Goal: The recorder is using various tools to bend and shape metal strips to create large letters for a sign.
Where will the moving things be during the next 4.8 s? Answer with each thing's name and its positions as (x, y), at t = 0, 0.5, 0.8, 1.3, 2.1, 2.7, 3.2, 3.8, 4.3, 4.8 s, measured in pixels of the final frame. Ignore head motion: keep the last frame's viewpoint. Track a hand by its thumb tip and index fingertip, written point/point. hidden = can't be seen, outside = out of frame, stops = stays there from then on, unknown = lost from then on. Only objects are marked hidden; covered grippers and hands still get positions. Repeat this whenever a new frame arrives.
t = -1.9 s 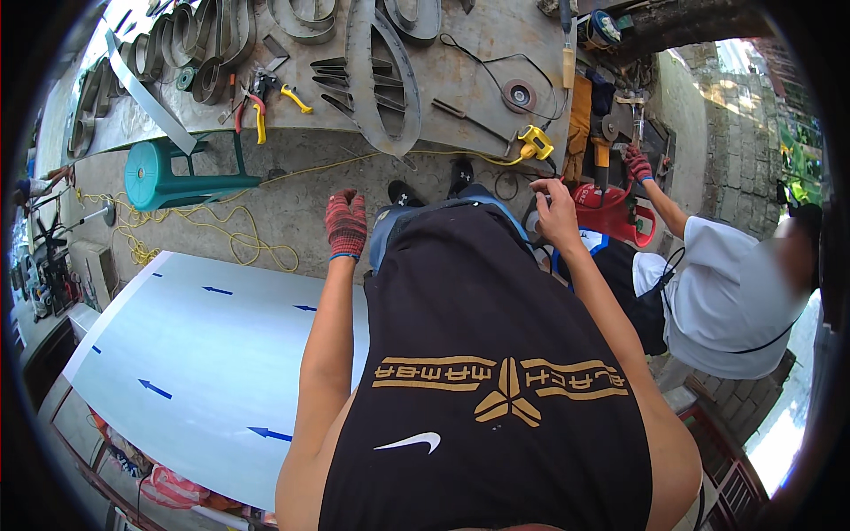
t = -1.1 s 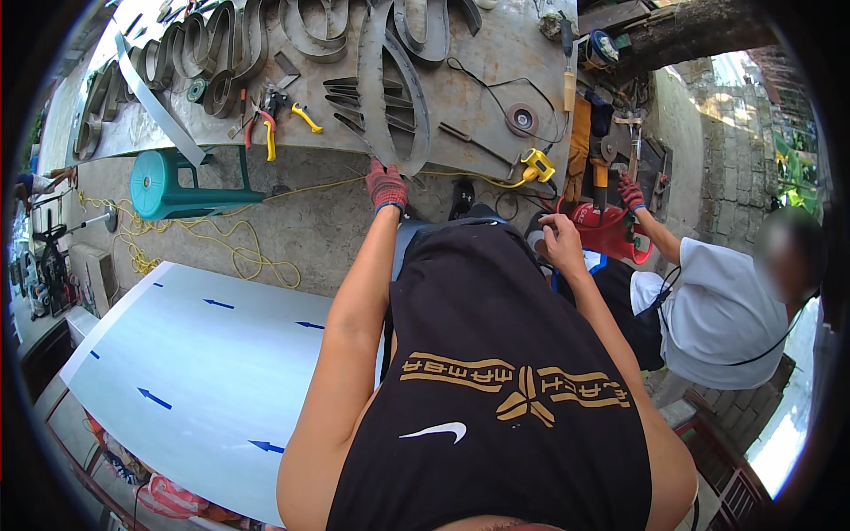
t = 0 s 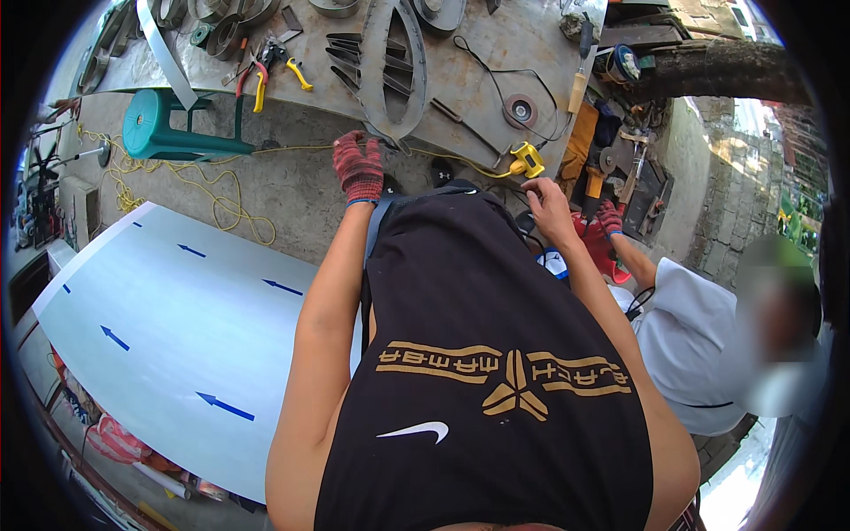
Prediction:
large leaf-shaped metal letter: (392, 56) (395, 51) (390, 55) (387, 65) (390, 77) (392, 80) (395, 77) (395, 77) (393, 88) (391, 93)
T-handled forked bending tool: (469, 129) (469, 129) (469, 129) (469, 129) (469, 129) (463, 127) (460, 122) (509, 124) (455, 99) (429, 103)
left hand: (375, 140)/(362, 134) (404, 143)/(397, 132) (402, 135)/(399, 132) (405, 141)/(407, 136) (406, 141)/(406, 140) (403, 140)/(399, 132) (433, 170)/(424, 154) (486, 142)/(480, 134) (416, 140)/(398, 123) (406, 136)/(398, 131)
right hand: (531, 193)/(528, 188) (548, 158)/(544, 154) (548, 150)/(545, 146) (532, 142)/(528, 138) (518, 123)/(513, 118) (490, 142)/(489, 135) (487, 144)/(492, 135) (539, 107)/(538, 101) (474, 82)/(475, 87) (433, 89)/(445, 89)

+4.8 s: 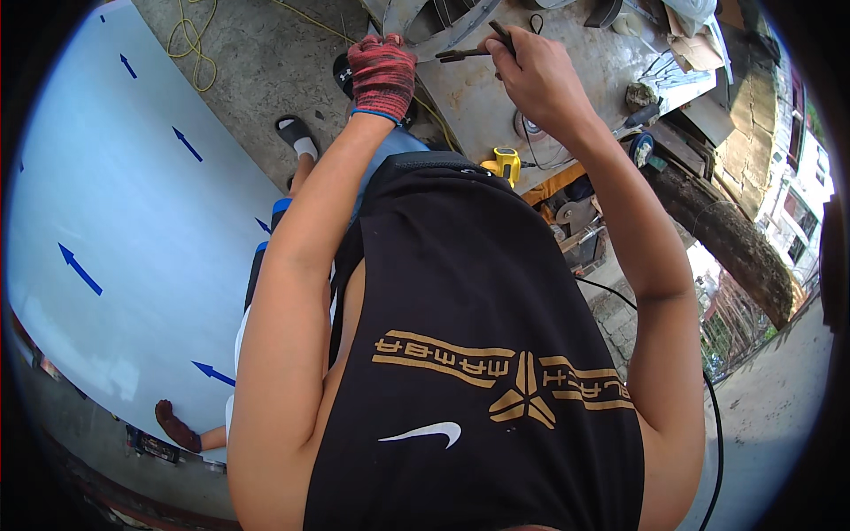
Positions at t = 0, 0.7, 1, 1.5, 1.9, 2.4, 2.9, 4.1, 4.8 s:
T-handled forked bending tool: (474, 53) (455, 54) (444, 56) (442, 55) (442, 57) (435, 60) (431, 64) (418, 68) (418, 57)
right hand: (493, 43)/(500, 53) (470, 43)/(483, 54) (457, 48)/(473, 47) (455, 53)/(469, 54) (454, 53)/(466, 50) (444, 55)/(464, 63) (445, 64)/(456, 59) (428, 65)/(442, 76) (429, 61)/(441, 59)

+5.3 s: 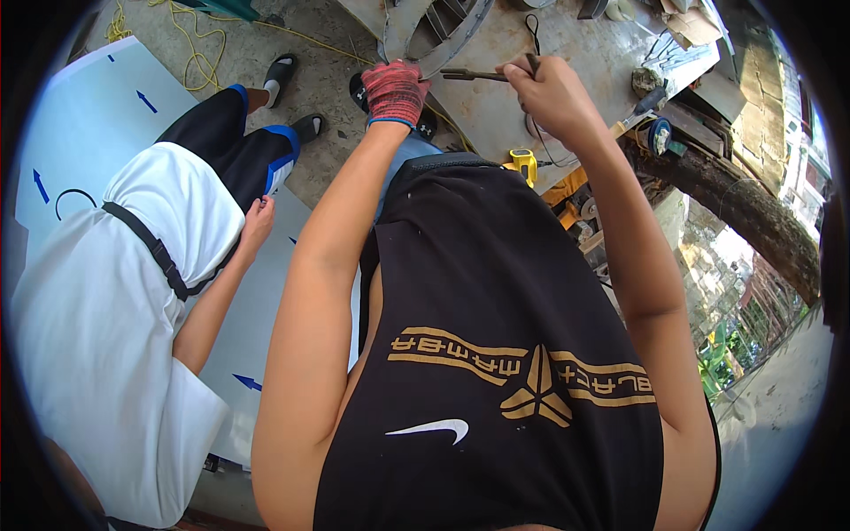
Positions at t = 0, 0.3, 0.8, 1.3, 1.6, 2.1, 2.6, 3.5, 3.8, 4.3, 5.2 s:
large leaf-shaped metal letter: (438, 20) (439, 9) (433, 11) (425, 19) (416, 33) (415, 37) (425, 41) (417, 50) (411, 43) stops
T-handled forked bending tool: (489, 76) (526, 99) (495, 82) (483, 87) (487, 72) stops
left hand: (422, 83)/(414, 77) (422, 76)/(416, 68) (382, 64)/(371, 50) (416, 68)/(403, 53) (412, 66)/(405, 59) (409, 67)/(401, 61) (417, 75)/(405, 56) (414, 67)/(402, 66) (411, 61)/(401, 65) (407, 59)/(400, 62) (415, 60)/(402, 67)
right hand: (506, 72)/(515, 80) (554, 108)/(536, 106) (511, 120)/(504, 124) (495, 128)/(489, 144) (500, 125)/(498, 124) (466, 57)/(467, 52) (432, 61)/(432, 69) (472, 67)/(466, 74) (485, 86)/(476, 87) (428, 84)/(426, 64) (436, 86)/(440, 65)

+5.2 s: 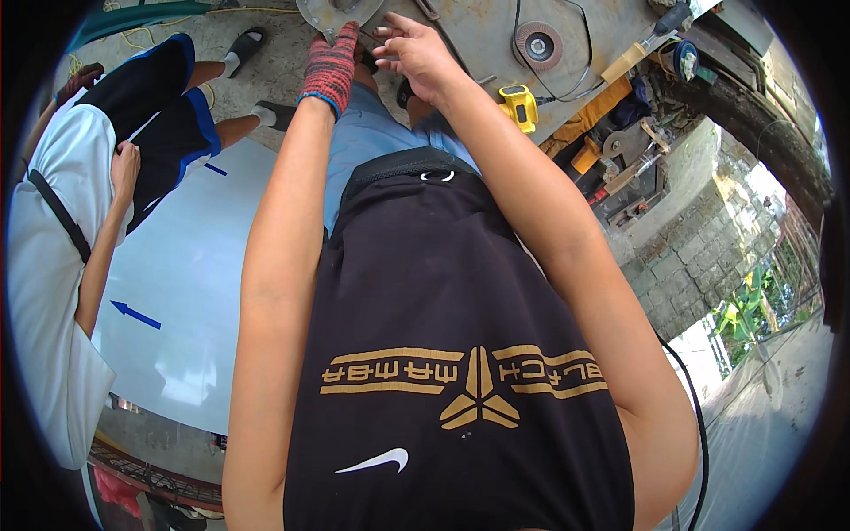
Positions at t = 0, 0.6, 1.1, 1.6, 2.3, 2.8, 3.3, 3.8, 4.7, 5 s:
large leaf-shaped metal letter: (341, 11) outside outside outside outside outside outside outside outside outside
left hand: (354, 23)/(347, 31) (367, 27)/(348, 26) (370, 28)/(350, 27) (357, 25)/(345, 28) (357, 27)/(345, 28) (368, 44)/(354, 43) (369, 58)/(346, 55) (369, 74)/(345, 72) stops
right hand: (382, 45)/(387, 17) (393, 37)/(384, 17) (440, 40)/(428, 29) (501, 39)/(489, 28) outside outside unknown

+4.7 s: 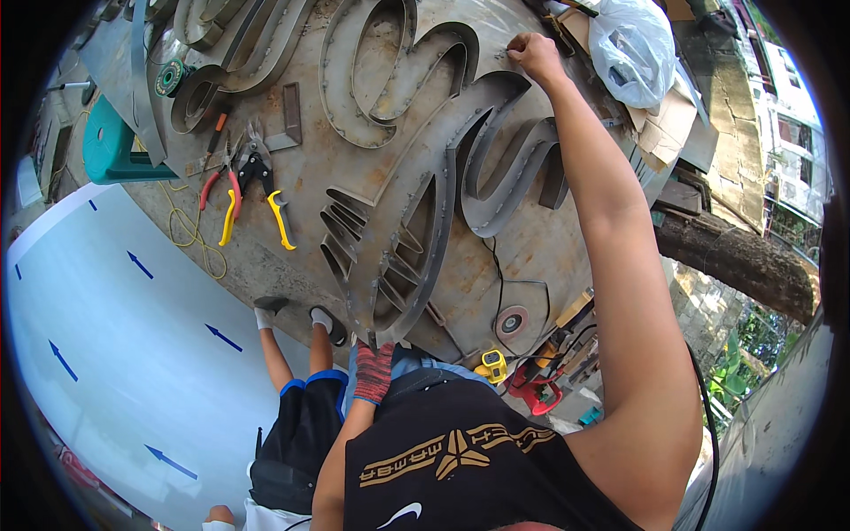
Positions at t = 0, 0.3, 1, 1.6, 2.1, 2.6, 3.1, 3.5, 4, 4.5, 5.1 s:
large leaf-shaped metal letter: (409, 212) (406, 212) (398, 220) (397, 233) (399, 234) (393, 233) (389, 224) (390, 221) (383, 218) (389, 215) (396, 226)
short flat metal strip: (618, 194) (618, 194) (618, 194) (618, 194) (618, 194) (618, 194) (618, 194) (618, 194) (612, 164) (635, 176) (450, 307)
left hand: (392, 345)/(365, 331) (392, 345)/(366, 331) (392, 333)/(369, 316) (392, 318)/(374, 303) (393, 312)/(370, 298) (393, 315)/(370, 299) (382, 313)/(370, 303) (384, 321)/(367, 306) (375, 319)/(363, 308) (382, 317)/(368, 303) (387, 313)/(366, 299)
right hand: (511, 51)/(512, 45) (507, 48)/(509, 44) (477, 181)/(481, 178) (409, 319)/(408, 312) (410, 310)/(406, 299) (421, 316)/(403, 302) (421, 324)/(407, 304) (601, 187)/(596, 188) (609, 147)/(606, 152) (631, 161)/(629, 162) (454, 262)/(449, 255)

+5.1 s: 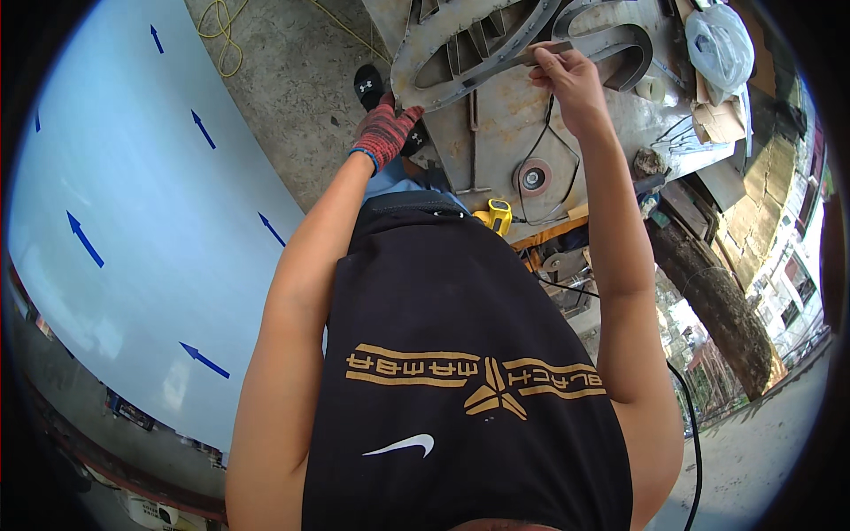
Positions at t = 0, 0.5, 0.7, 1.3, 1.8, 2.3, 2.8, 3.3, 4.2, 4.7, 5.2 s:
large leaf-shaped metal letter: (471, 35) (468, 36) (469, 36) (471, 36) (470, 36) (470, 37) (471, 35) (464, 26) (451, 26) (459, 20) (462, 8)
short flat metal strip: (542, 53) (429, 94) (427, 96) (432, 96) (429, 93) (426, 98) (433, 91) (702, 124) hidden hidden hidden
right hand: (540, 50)/(532, 50) (444, 79)/(438, 72) (441, 85)/(432, 77) (453, 80)/(445, 73) (448, 77)/(442, 70) (444, 83)/(437, 75) (451, 76)/(446, 68) (705, 127)/(696, 126) (661, 134)/(642, 117) (642, 252)/(641, 243) (595, 267)/(595, 261)

